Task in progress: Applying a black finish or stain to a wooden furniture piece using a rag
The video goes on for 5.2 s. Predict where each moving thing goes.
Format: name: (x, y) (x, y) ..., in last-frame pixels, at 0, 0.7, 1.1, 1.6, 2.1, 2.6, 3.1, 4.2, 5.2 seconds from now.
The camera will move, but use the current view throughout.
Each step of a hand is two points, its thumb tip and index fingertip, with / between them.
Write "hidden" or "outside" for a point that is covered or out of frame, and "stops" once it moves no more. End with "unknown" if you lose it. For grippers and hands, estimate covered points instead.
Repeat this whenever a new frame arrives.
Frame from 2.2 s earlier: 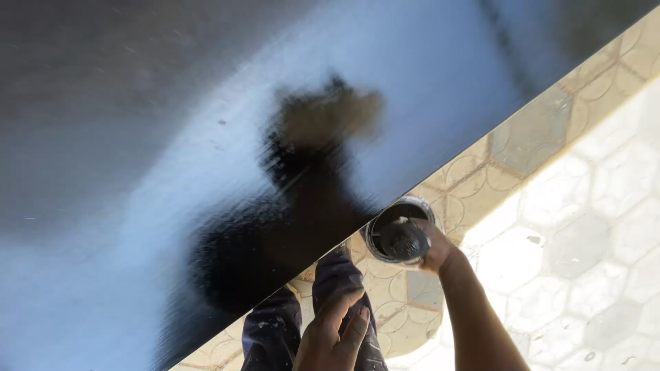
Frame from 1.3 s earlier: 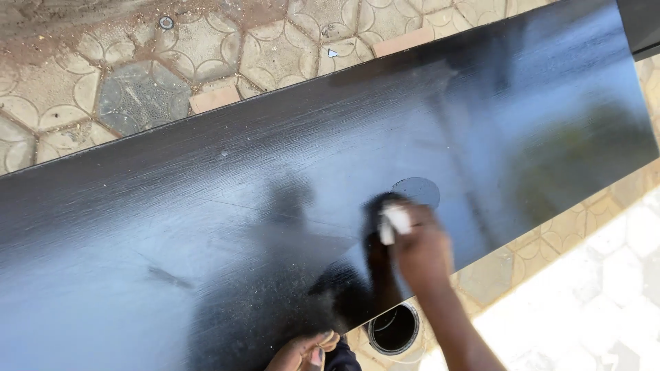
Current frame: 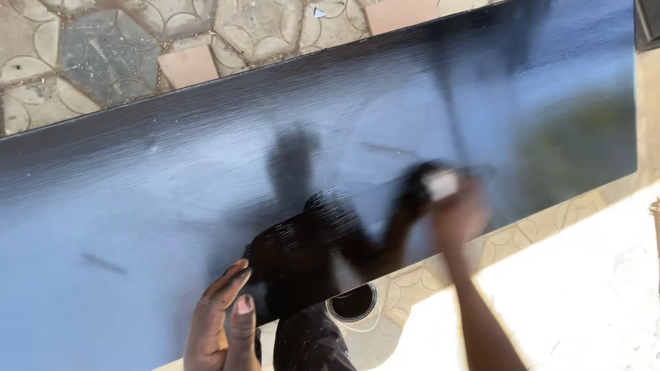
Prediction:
white rag pad stained black: (439, 184) (415, 178) (209, 229) (409, 135) (436, 111) (186, 191) (391, 334) (346, 283) (337, 301)
left hand: (244, 295)/(251, 271) (218, 289)/(224, 266) (235, 286)/(240, 262) (234, 271)/(239, 254) (241, 246)/(243, 230) (242, 332)/(273, 326) outside (331, 338)/(328, 326) (328, 330)/(325, 324)
right hand: (457, 199)/(466, 182) (428, 189)/(430, 171) (228, 235)/(217, 213) (398, 135)/(406, 123) (434, 116)/(428, 100) (199, 183)/(199, 167) (394, 326)/(387, 315) (345, 285)/(340, 284) (343, 294)/(339, 301)

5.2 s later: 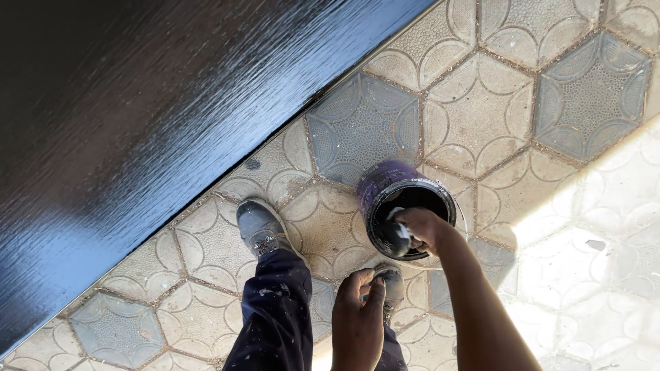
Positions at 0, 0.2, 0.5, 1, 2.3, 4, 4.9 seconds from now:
white rag pad stained black: (394, 234) (400, 223) (395, 237) (391, 227) (447, 191) hidden hidden
purple paint can: (406, 211) (406, 211) (406, 211) (406, 211) (395, 173) (99, 225) hidden
left hand: (378, 281)/(374, 273) (376, 282)/(374, 274) (380, 283)/(377, 274) (385, 283)/(381, 275) (355, 255)/(369, 255) outside/(78, 262) outside
right hand: (401, 221)/(396, 233) (411, 223)/(403, 225) (410, 236)/(404, 237) (399, 211)/(399, 230) (463, 182)/(453, 182) unknown

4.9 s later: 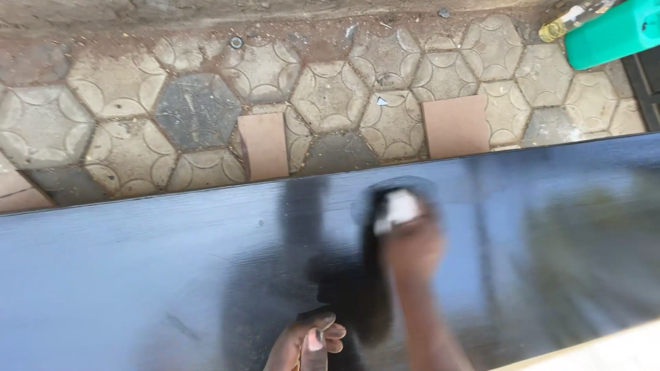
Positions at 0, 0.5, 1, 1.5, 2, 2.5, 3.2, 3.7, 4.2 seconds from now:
white rag pad stained black: (396, 209) (582, 189) (202, 262) (500, 182) (504, 169) (284, 195) (468, 160) (426, 172) outside
left hand: (328, 318)/(340, 327) (321, 319)/(329, 337) (254, 354)/(265, 331) (288, 321)/(304, 313) (286, 311)/(297, 320) (204, 355)/(230, 340) (254, 302)/(275, 295) (204, 320)/(229, 316) outside
right hand: (388, 210)/(402, 195) (583, 182)/(585, 179) (211, 288)/(207, 249) (502, 176)/(528, 169) (509, 168)/(510, 164) (278, 197)/(291, 182) (474, 164)/(486, 160) (424, 167)/(434, 163) outside

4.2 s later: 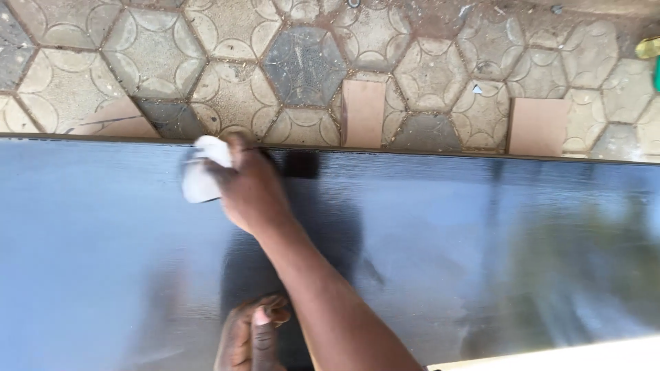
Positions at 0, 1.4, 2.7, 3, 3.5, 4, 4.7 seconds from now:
white rag pad stained black: (205, 170) outside (416, 351) (369, 367) (357, 359) (345, 329) (347, 335)
purple paint can: hidden (473, 352) (383, 332) (346, 338) stops
left hand: (258, 317)/(279, 299) outside outside outside outside outside outside
right hand: (205, 164)/(207, 148) outside/(495, 363) (424, 355)/(420, 348) (382, 370)/(376, 357) (360, 363)/(360, 353) (344, 332)/(345, 327) (347, 336)/(345, 338)

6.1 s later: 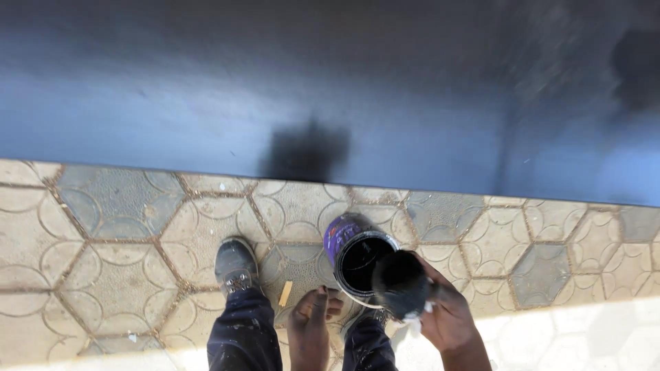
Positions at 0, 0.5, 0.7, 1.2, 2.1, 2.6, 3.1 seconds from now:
white rag pad stained black: (402, 285) (404, 142) (369, 165) (305, 156) (64, 101) outside (442, 165)
left hand: (322, 289)/(340, 297) (264, 318)/(295, 321) (205, 317)/(248, 317) (227, 309)/(242, 326) outside/(79, 220) (218, 105)/(261, 193) outside/(247, 119)
right hand: (427, 287)/(407, 256) (423, 140)/(443, 121) (380, 146)/(390, 124) (301, 170)/(318, 154) (29, 136)/(133, 110) outside (448, 177)/(456, 167)

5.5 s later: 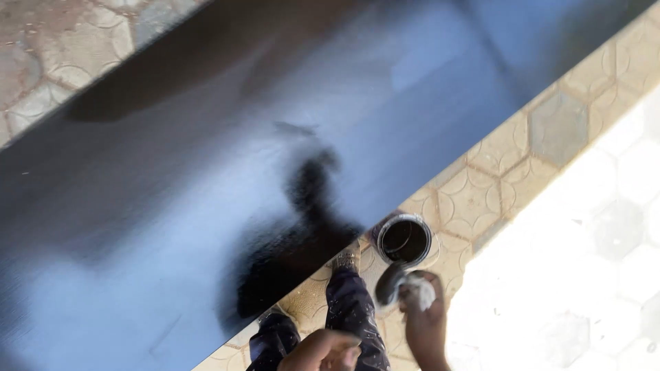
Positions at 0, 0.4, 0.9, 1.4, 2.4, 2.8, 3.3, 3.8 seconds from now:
white rag pad stained black: (403, 289) (406, 236) (397, 225) (405, 235) (399, 240) (397, 204) (304, 149) (266, 206)
left hand: (354, 344)/(360, 346) (400, 309)/(387, 281) (403, 266)/(392, 247) (403, 277)/(393, 260) (391, 278)/(390, 269) unknown
right hand: (409, 293)/(409, 279) (407, 232)/(407, 235) (398, 223)/(397, 229) (407, 237)/(403, 235) (405, 239)/(396, 237) (410, 191)/(395, 179) (308, 148)/(299, 125) (282, 212)/(283, 184)

